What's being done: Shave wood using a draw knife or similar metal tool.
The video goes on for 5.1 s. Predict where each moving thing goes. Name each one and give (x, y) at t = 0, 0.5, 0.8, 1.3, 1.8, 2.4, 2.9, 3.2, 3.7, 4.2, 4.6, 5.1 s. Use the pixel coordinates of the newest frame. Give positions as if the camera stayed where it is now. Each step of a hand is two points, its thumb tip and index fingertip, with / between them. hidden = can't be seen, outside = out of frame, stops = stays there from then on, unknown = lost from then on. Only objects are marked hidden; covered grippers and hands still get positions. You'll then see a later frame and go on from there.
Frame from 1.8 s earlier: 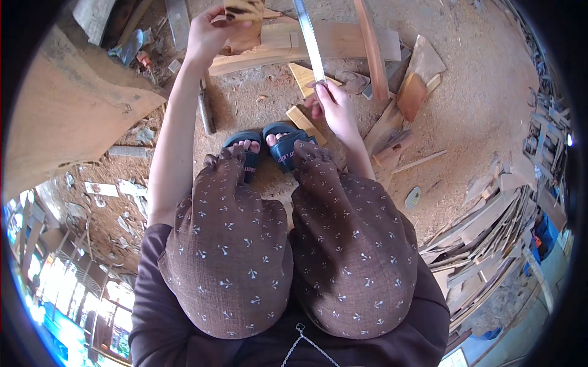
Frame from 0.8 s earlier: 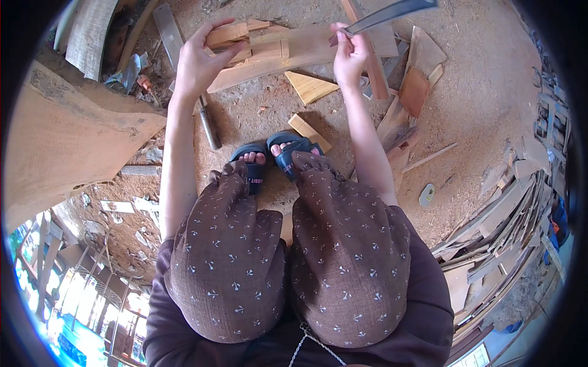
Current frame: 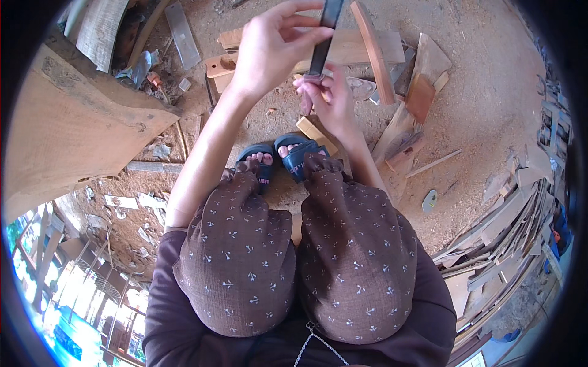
narrow hand saw with brown handle: (322, 48) (309, 50) (299, 53) (299, 54) (299, 53) (301, 51) (289, 53) (286, 53) (291, 49) (293, 60) (294, 58) (294, 55)
left hand: (329, 33)/(321, 12) (306, 42)/(300, 35) (289, 30)/(283, 28) (282, 30)/(277, 31) (274, 20)/(282, 23) (274, 18)/(282, 25) (244, 12)/(254, 10) (242, 11)/(251, 16) (254, 12)/(259, 13) (264, 20)/(269, 12) (269, 14)/(274, 5) (271, 16)/(274, 9)
right hand: (310, 83)/(319, 67) (310, 82)/(314, 65) (306, 90)/(299, 87) (316, 93)/(305, 96) (325, 101)/(320, 105) (330, 102)/(327, 103) (328, 104)/(325, 103) (321, 104)/(326, 88) (321, 97)/(325, 74) (321, 105)/(301, 116) stops

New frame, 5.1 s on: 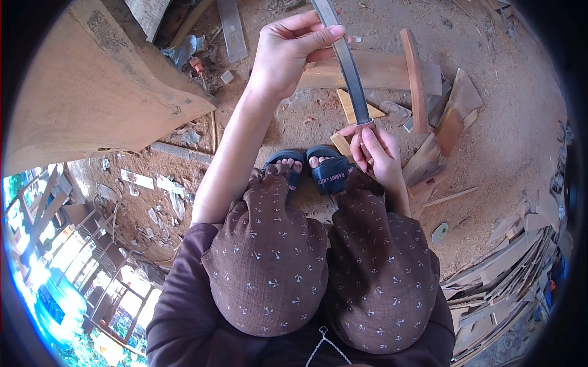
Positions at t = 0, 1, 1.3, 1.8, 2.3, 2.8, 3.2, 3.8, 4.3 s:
narrow hand saw with brown handle: (350, 73) (365, 68) (363, 70) (359, 72) (348, 81) (346, 90) (339, 66) (341, 72) (345, 76)
left hand: (338, 31)/(340, 24) (323, 62)/(311, 36) (322, 63)/(306, 44) (336, 47)/(304, 39) (346, 28)/(317, 33) (330, 30)/(304, 29) (326, 38)/(304, 38) (332, 30)/(304, 32) (339, 37)/(309, 32)
right hand: (367, 129)/(345, 134) (370, 117)/(357, 116) (370, 120)/(355, 123) (368, 114)/(364, 114) (354, 117)/(355, 120) (351, 132)/(354, 135) (340, 96)/(342, 94) (344, 108)/(345, 108) (347, 113)/(349, 111)

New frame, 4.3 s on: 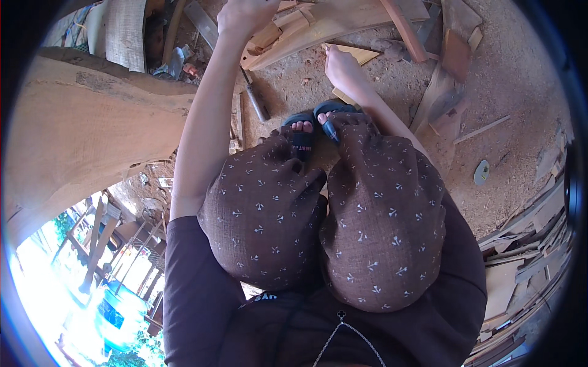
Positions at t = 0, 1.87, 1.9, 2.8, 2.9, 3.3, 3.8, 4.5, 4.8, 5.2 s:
narrow hand saw with brown handle: (314, 29) (317, 41) (316, 41) (315, 41) (323, 47) (316, 37) (314, 30) (318, 40) (315, 37) (327, 50)
left hand: outside/(255, 6) outside/(250, 12) outside/(250, 12) (256, 1)/(250, 12) (256, 0)/(249, 12) (258, 1)/(249, 11) (260, 0)/(247, 13) outside/(251, 7) stops
right hand: (331, 63)/(333, 60) (346, 84)/(351, 85) (343, 81)/(348, 82) (341, 78)/(344, 77) (350, 85)/(354, 87) (334, 69)/(336, 66) (329, 61)/(331, 58) (340, 71)/(345, 73) (333, 66)/(337, 67) (350, 89)/(355, 90)

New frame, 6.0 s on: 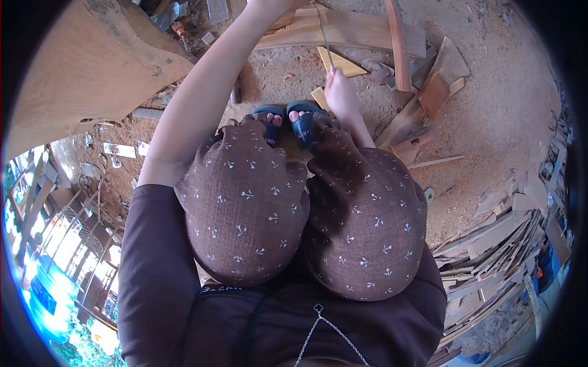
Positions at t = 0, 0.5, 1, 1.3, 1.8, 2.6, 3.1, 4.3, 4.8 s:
narrow hand saw with brown handle: (326, 44) (323, 45) (327, 53) (323, 44) (322, 45) (322, 32) (321, 33) (319, 39) (321, 44)
right hand: (328, 73)/(331, 77) (328, 73)/(331, 77) (329, 83)/(331, 88) (326, 75)/(328, 78) (329, 75)/(331, 79) (323, 60)/(326, 62) (324, 63)/(328, 67) (324, 69)/(327, 72) (329, 76)/(331, 78)

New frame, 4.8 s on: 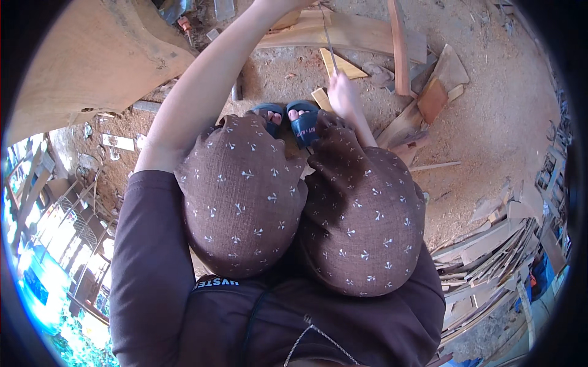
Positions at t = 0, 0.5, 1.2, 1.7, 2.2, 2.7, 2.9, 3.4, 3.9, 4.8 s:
narrow hand saw with brown handle: (329, 44) (325, 41) (336, 52) (338, 53) (333, 48) (327, 42) (328, 38) (328, 32) (329, 20) (329, 44)
left hand: outside outside outside outside outside outside outside outside (303, 0)/outside (296, 4)/outside
right hand: (334, 77)/(336, 79) (329, 73)/(332, 77) (336, 81)/(338, 84) (335, 81)/(337, 85) (335, 77)/(337, 81) (323, 70)/(325, 76) (325, 64)/(326, 70) (336, 63)/(339, 67) (333, 43)/(334, 46) (333, 74)/(335, 76)

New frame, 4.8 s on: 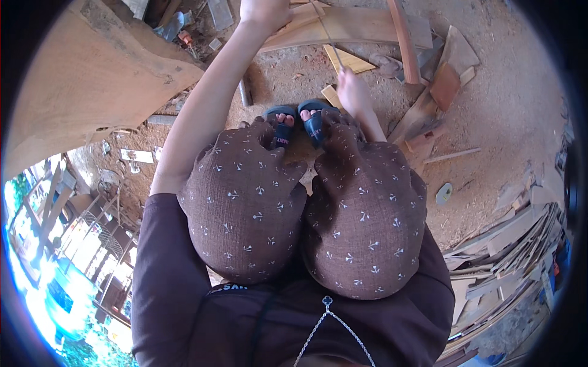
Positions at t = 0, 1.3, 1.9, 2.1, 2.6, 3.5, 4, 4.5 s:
narrow hand saw with brown handle: (331, 42) (329, 30) (323, 28) (335, 44) (332, 47) (329, 26) (331, 25) (325, 28)
left hand: (289, 7)/(283, 0) (293, 5)/outside (294, 9)/outside (294, 11)/(282, 2) (290, 0)/outside (292, 6)/(293, 1) (291, 4)/(296, 1) (286, 5)/(289, 2)
right hand: (339, 72)/(341, 73) (335, 58)/(339, 61) (333, 55)/(336, 57) (343, 72)/(345, 76) (343, 82)/(345, 83) (336, 49)/(339, 52) (337, 47)/(340, 49) (337, 55)/(340, 58)

